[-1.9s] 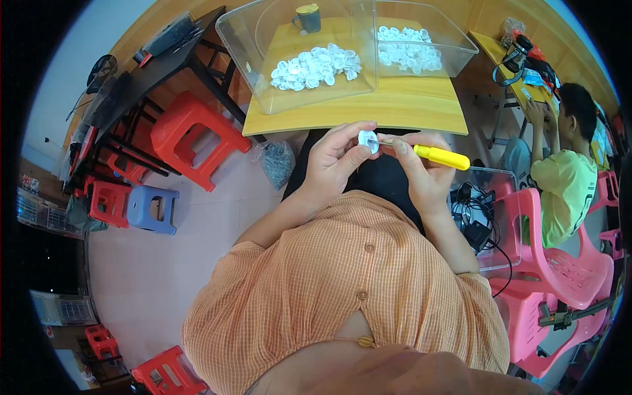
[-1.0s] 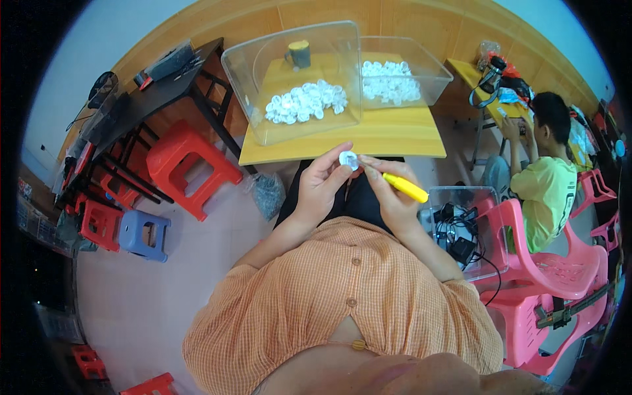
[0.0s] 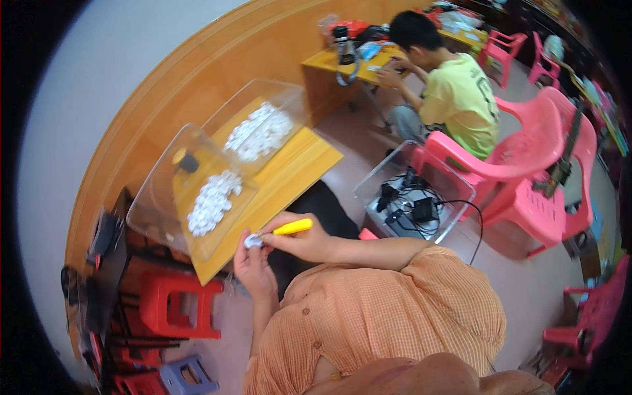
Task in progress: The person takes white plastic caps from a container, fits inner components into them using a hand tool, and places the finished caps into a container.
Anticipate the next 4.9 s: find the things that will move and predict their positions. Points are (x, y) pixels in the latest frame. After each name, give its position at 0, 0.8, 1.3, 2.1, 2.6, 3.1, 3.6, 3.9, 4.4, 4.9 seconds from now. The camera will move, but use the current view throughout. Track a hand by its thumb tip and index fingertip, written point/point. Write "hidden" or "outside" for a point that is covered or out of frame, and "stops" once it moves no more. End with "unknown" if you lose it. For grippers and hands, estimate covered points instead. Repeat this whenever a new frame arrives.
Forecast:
yellow-handled metal tool: (283, 230) (297, 216) (289, 232) (290, 240) (289, 246) (293, 238) stops
white plastic cap: (253, 242) (260, 226) (254, 236) (255, 239) stops
left hand: (252, 244)/(245, 231) (265, 232)/(251, 214) (262, 243)/(245, 225) (264, 246)/(248, 227) (266, 249)/(246, 232) (267, 250)/(249, 232) (269, 252)/(247, 234) (267, 253)/(244, 235) (271, 252)/(248, 234) (267, 250)/(247, 231)
right hand: (269, 239)/(267, 236) (276, 224)/(273, 216) (271, 241)/(268, 233) (273, 245)/(270, 240) (271, 251)/(268, 245) (274, 247)/(273, 239) stops

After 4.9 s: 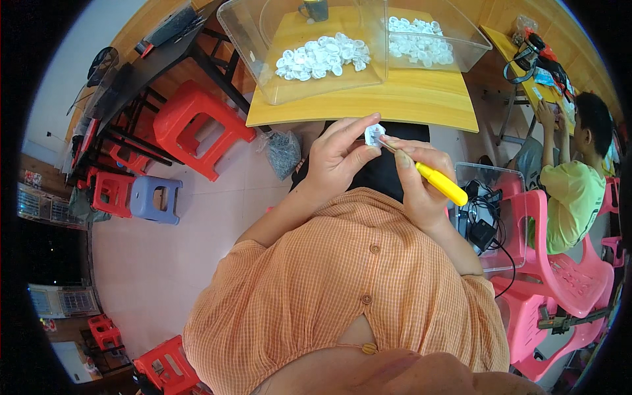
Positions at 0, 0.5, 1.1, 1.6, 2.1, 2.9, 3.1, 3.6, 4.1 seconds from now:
yellow-handled metal tool: (426, 171) (421, 174) (427, 173) (422, 168) (430, 166) (434, 170) (442, 163) (435, 166) (427, 170)
right hand: (394, 157)/(403, 153) (393, 158)/(402, 153) (397, 156)/(405, 150) (392, 153)/(399, 148) (400, 153)/(406, 151) (403, 156)/(411, 154) (420, 150)/(424, 146) unknown

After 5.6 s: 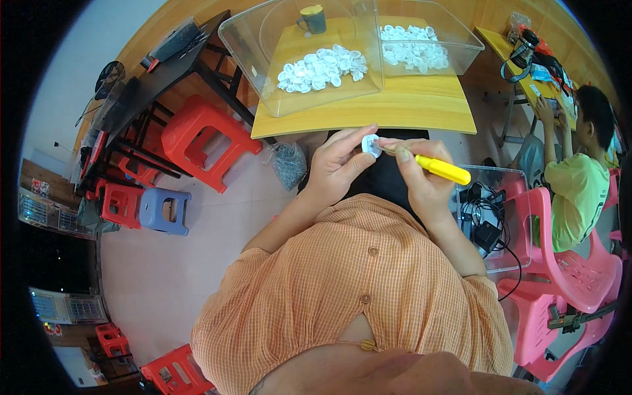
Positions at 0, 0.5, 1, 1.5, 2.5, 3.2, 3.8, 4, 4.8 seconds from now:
yellow-handled metal tool: (427, 163) (422, 160) (417, 163) (415, 163) (486, 163) (413, 141) stops
white plastic cap: (371, 145) (367, 147) (362, 151) (360, 152) (419, 15) hidden hidden hidden hidden
left hand: (372, 158)/(372, 128) (361, 151)/(376, 130) (351, 151)/(372, 138) (349, 148)/(373, 139) (432, 22)/(418, 3) (341, 373)/(414, 344) (367, 350)/(398, 344) (388, 337)/(414, 340) (374, 268)/(392, 261)
right hand: (399, 155)/(403, 153) (396, 158)/(398, 150) (391, 164)/(394, 157) (390, 165)/(393, 157) (473, 152)/(482, 143) (396, 138)/(396, 133) stops

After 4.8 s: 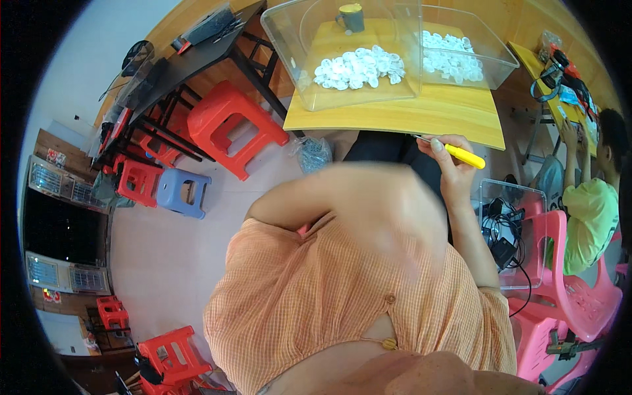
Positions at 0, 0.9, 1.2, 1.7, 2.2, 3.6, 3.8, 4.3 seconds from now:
white plastic cap: hidden (353, 74) (376, 86) (405, 144) (407, 146) (404, 150) stops
left hand: (409, 272)/(425, 266) (357, 73)/(356, 74) (365, 79)/(373, 80) (394, 132)/(410, 131) (398, 145)/(414, 136) (386, 138)/(412, 143) (385, 138)/(412, 142) (388, 142)/(413, 143)
right hand: (436, 145)/(436, 140) (426, 149)/(426, 143) (432, 147)/(431, 141) (428, 157)/(429, 147) (434, 152)/(434, 145) (438, 148)/(438, 146) stops

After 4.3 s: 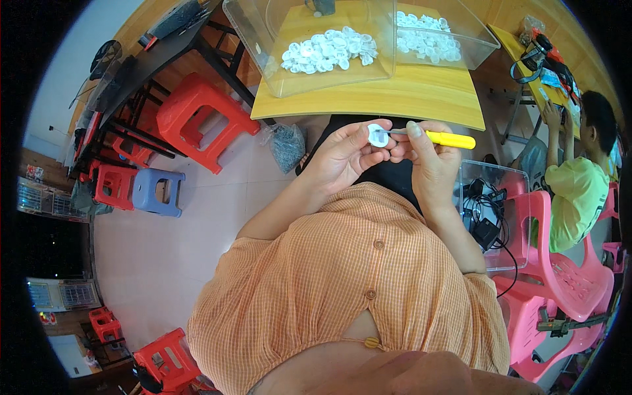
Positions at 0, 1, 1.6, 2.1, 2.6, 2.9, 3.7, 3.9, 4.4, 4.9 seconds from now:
yellow-handled metal tool: (433, 137) (431, 138) (437, 134) (434, 136) (428, 145) (425, 164) (432, 156) stops
left hand: (360, 126)/(387, 125) (361, 126)/(384, 125) (358, 120)/(383, 118) (362, 130)/(380, 115) (358, 130)/(376, 119) (357, 132)/(376, 121) (362, 142)/(375, 121) (364, 143)/(377, 121) (363, 148)/(376, 119) (367, 147)/(379, 122)
right hand: (414, 129)/(413, 127) (412, 130)/(411, 129) (421, 127)/(420, 123) (417, 131)/(416, 124) (411, 143)/(411, 134) (402, 162)/(406, 153) (412, 156)/(414, 144) (409, 157)/(413, 146) (414, 156)/(417, 145) (407, 157)/(411, 146)

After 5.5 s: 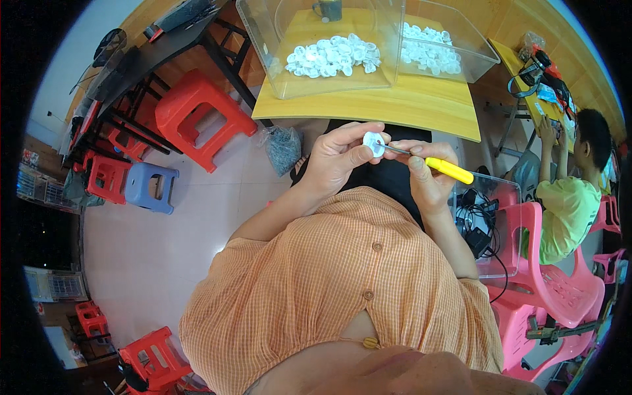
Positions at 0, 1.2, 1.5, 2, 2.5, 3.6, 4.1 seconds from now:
yellow-handled metal tool: (432, 163) (431, 162) (427, 169) (432, 156) (437, 153) (431, 150) (436, 155)
right hand: (413, 161)/(415, 152) (413, 163)/(416, 153) (403, 166)/(410, 157) (409, 155)/(412, 146) (417, 147)/(420, 140) (413, 144)/(416, 139) (414, 150)/(420, 142)

